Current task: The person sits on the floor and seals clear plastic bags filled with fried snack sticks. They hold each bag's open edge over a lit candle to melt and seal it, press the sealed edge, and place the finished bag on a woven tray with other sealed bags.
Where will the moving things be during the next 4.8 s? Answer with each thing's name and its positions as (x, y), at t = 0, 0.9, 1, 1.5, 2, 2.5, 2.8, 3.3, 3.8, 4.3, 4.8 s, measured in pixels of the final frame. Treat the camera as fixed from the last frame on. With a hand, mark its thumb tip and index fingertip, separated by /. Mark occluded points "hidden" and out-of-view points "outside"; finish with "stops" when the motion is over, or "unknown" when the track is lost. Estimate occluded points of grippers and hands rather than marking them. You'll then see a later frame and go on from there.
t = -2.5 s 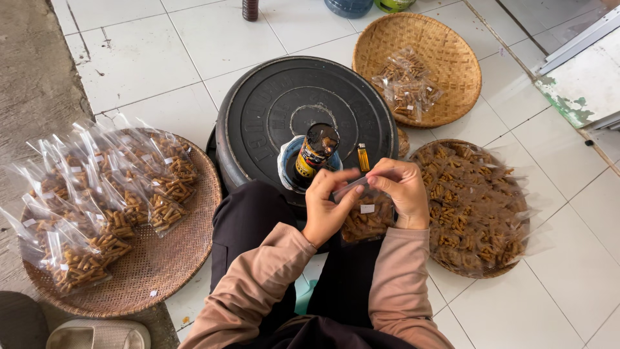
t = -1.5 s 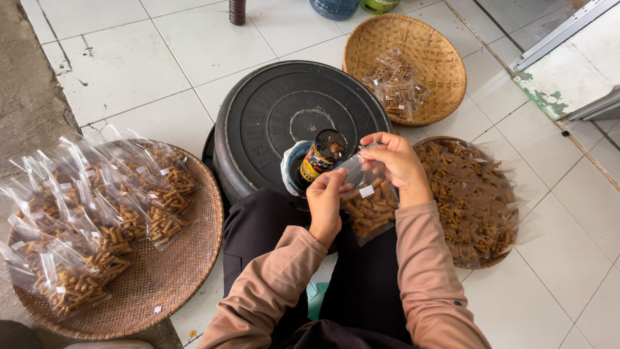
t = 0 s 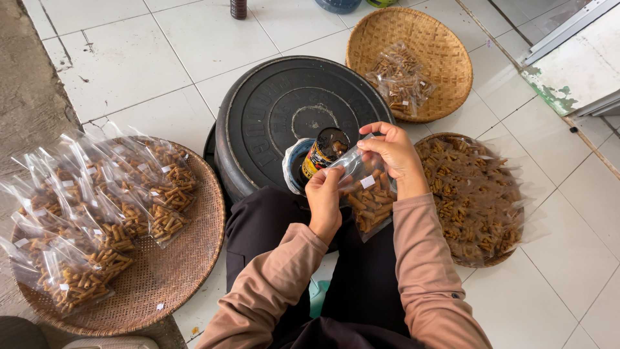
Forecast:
clear bag of snack sticks: (368, 193) (370, 193) (370, 193) (372, 193) (375, 194) (377, 194) (378, 195) (381, 196) stops
left hand: (339, 167)/(341, 171) (342, 167)/(343, 174) (342, 167)/(344, 173) (343, 168)/(347, 174) (347, 169)/(351, 176) (348, 170)/(353, 173) (349, 170)/(354, 174) (352, 170)/(357, 176) (356, 171)/(361, 176) (353, 172)/(358, 180) (353, 174)/(357, 183)
right hand: (358, 140)/(359, 128) (364, 140)/(366, 129) (364, 140)/(367, 128) (367, 140)/(370, 128) (372, 142)/(375, 130) (377, 142)/(381, 131) (378, 144)/(384, 133) (384, 144)/(389, 135) (389, 146)/(395, 136) (384, 146)/(389, 136) (383, 147)/(388, 138)

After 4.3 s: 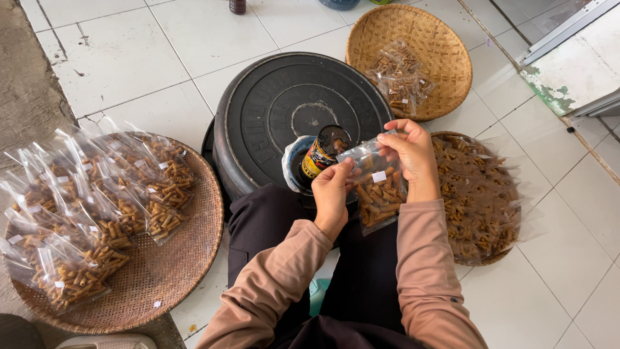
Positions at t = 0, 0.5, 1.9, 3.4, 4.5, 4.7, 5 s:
clear bag of snack sticks: (378, 186) (378, 187) (369, 192) (363, 204) (387, 265) (389, 274) (368, 320)
left hand: (348, 160)/(353, 168) (348, 163)/(352, 171) (336, 169)/(338, 179) (330, 181)/(331, 192) (375, 260)/(378, 250) (367, 268)/(374, 260) (364, 299)/(363, 280)
right hand: (379, 134)/(384, 124) (378, 135)/(383, 126) (361, 137)/(365, 126) (358, 151)/(367, 139) (398, 305)/(391, 242) (438, 274)/(449, 244) (375, 289)/(373, 285)

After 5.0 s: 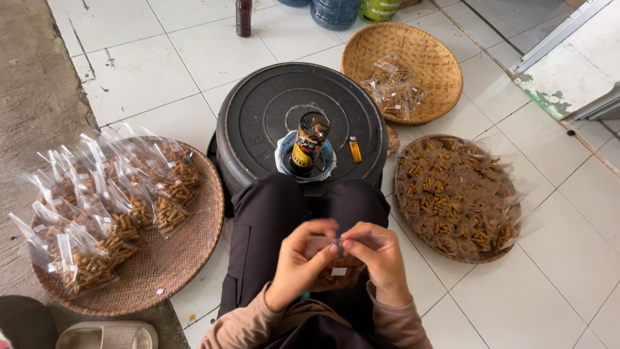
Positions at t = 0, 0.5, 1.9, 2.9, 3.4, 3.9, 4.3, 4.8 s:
clear bag of snack sticks: (337, 268) (321, 267) (331, 207) (408, 207) (376, 218) (372, 218) (425, 103) (408, 80)
left hand: (332, 247)/(332, 230) (306, 230)/(314, 229) (303, 175)/(322, 178) (295, 217)/(293, 204) (308, 248)/(317, 246) (311, 262)/(308, 247) (314, 256)/(309, 242) (308, 243)/(317, 240)
right hand: (345, 242)/(344, 240) (347, 227)/(322, 237) (360, 175)/(344, 182) (424, 196)/(411, 196) (398, 196)/(387, 196) (393, 193)/(383, 195) (457, 90)/(449, 90) (366, 185)/(365, 186)

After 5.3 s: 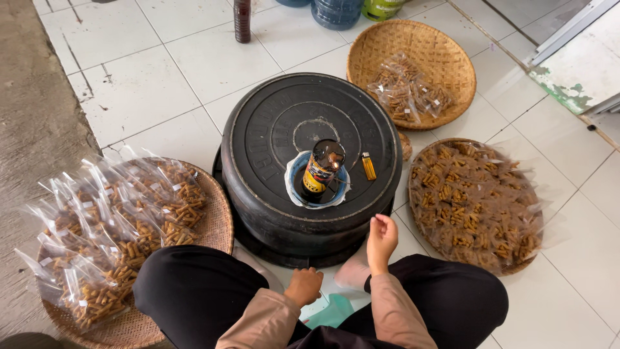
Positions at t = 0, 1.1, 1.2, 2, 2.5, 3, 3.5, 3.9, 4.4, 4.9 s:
thin wooden stick: (340, 181) (349, 166) (357, 160) (379, 144) (365, 148) (363, 146) (368, 143) (363, 144) (367, 145) (369, 143)
left hand: (326, 296)/(323, 274) (339, 294)/(336, 273) (344, 284)/(344, 263) (246, 131)/(253, 128) (251, 133)/(260, 130) stops
right hand: (373, 204)/(376, 201) (352, 153)/(351, 150) (366, 143)/(365, 142) (421, 121)/(419, 128) (401, 119)/(400, 125) (393, 111)/(389, 120) (402, 109)/(399, 119) (392, 113)/(390, 123) (397, 115)/(393, 125) (402, 115)/(397, 122)

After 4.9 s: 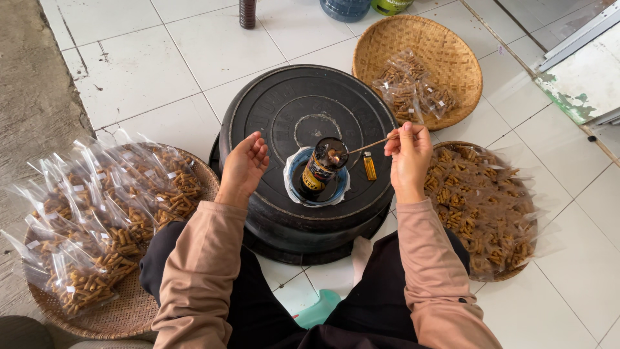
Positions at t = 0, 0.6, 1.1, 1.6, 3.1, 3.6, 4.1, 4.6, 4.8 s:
thin wooden stick: (372, 144) (368, 147) (375, 150) (374, 150) (367, 159) (376, 151) (370, 152) (372, 152) (376, 150)
right hand: (408, 118)/(403, 125) (399, 118)/(392, 127) (417, 122)/(411, 129) (417, 121)/(410, 130) (395, 132)/(390, 141) (418, 128)/(410, 136) (407, 131)/(402, 140) (410, 132)/(404, 140) (419, 129)/(412, 136)

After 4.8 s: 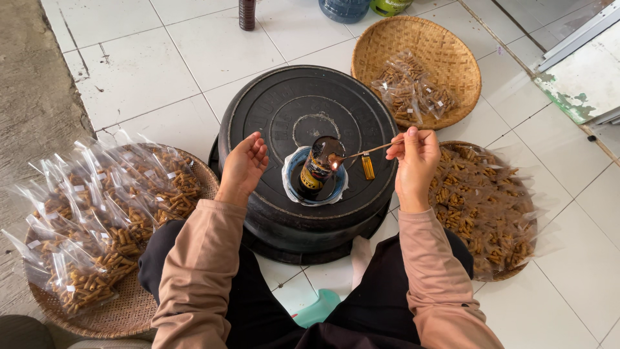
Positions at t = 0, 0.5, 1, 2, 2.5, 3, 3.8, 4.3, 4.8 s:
thin wooden stick: (372, 149) (372, 149) (369, 150) (367, 155) (367, 152) (391, 146) (344, 192) stops
left hand: (254, 128)/(263, 126) (254, 128)/(262, 126) (254, 128)/(262, 126) (254, 128)/(261, 126) (255, 128)/(263, 126) (250, 127)/(258, 124) (166, 211)/(159, 210) (172, 214)/(115, 219) (132, 190)/(131, 196)
right hand: (414, 129)/(408, 136) (413, 129)/(408, 137) (407, 131)/(403, 138) (410, 133)/(406, 140) (405, 133)/(401, 140) (442, 140)/(436, 145) (350, 177)/(354, 176) (409, 194)/(411, 196) (450, 207)/(448, 207)

